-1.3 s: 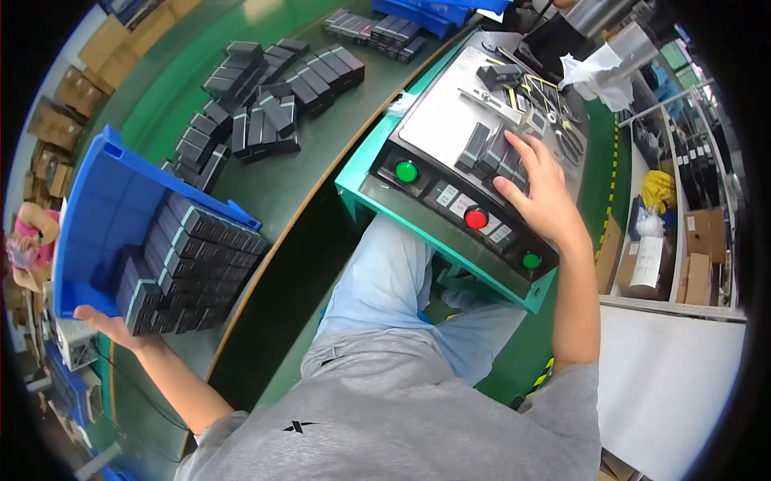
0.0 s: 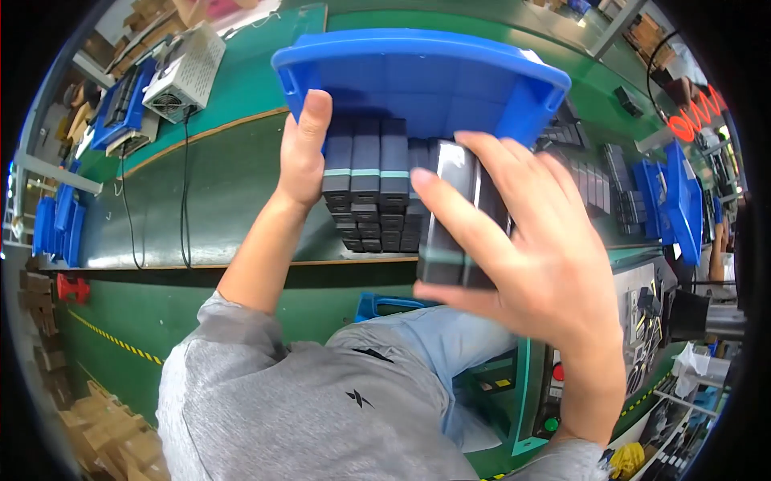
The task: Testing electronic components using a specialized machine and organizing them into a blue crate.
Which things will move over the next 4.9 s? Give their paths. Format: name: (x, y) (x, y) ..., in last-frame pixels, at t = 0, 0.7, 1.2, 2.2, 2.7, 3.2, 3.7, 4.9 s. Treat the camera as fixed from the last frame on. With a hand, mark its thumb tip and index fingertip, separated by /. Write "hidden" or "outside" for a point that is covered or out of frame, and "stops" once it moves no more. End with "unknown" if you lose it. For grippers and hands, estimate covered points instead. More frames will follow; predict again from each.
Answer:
blue plastic crate: (416, 108) (415, 108) (400, 113) (360, 96) (417, 111) (420, 102) (362, 97) (423, 98)
bunch of dark gray power banks: (464, 216) (455, 176) (436, 163) hidden hidden hidden hidden hidden
bunch of dark gray power banks: hidden (602, 354) (613, 372) (621, 389) (530, 221) (354, 154) (318, 132) hidden
bunch of dark gray power banks: hidden (607, 353) (607, 353) (607, 353) (607, 353) (607, 353) (607, 353) (427, 158)
left hand: (309, 89)/(351, 77) (300, 96)/(327, 96) (301, 130)/(262, 84) (260, 75)/(294, 65) (304, 92)/(338, 75) (282, 107)/(352, 80) (233, 95)/(289, 83) (291, 97)/(348, 72)
right hand: (454, 283)/(438, 183) (414, 226)/(437, 153) (593, 310)/(619, 287) (583, 385)/(635, 367) (415, 257)/(478, 122) (344, 211)/(383, 125) (587, 306)/(616, 285) (404, 201)/(408, 112)

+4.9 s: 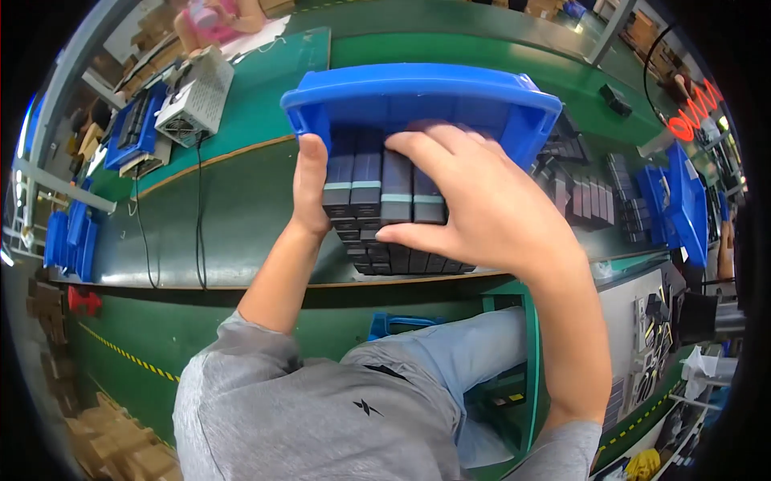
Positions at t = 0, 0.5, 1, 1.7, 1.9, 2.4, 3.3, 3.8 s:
blue plastic crate: (419, 126) (381, 110) (365, 121) (406, 132) (406, 132) (378, 122) (236, 69) (247, 50)
single dark gray power bank: hidden hidden (604, 385) (508, 193) (493, 185) hidden hidden hidden
left hand: (297, 133)/(349, 103) (256, 129)/(304, 107) (250, 123)/(294, 111) (286, 121)/(338, 91) (289, 129)/(340, 98) (290, 97)/(329, 95) (182, 66)/(192, 56) (204, 49)/(217, 41)
right hand: (404, 225)/(404, 142) (380, 222)/(426, 157) (587, 394)/(614, 388) (513, 243)/(522, 172) (504, 235)/(501, 172) (507, 270)/(517, 255) (481, 340)/(479, 335) (487, 347)/(485, 343)

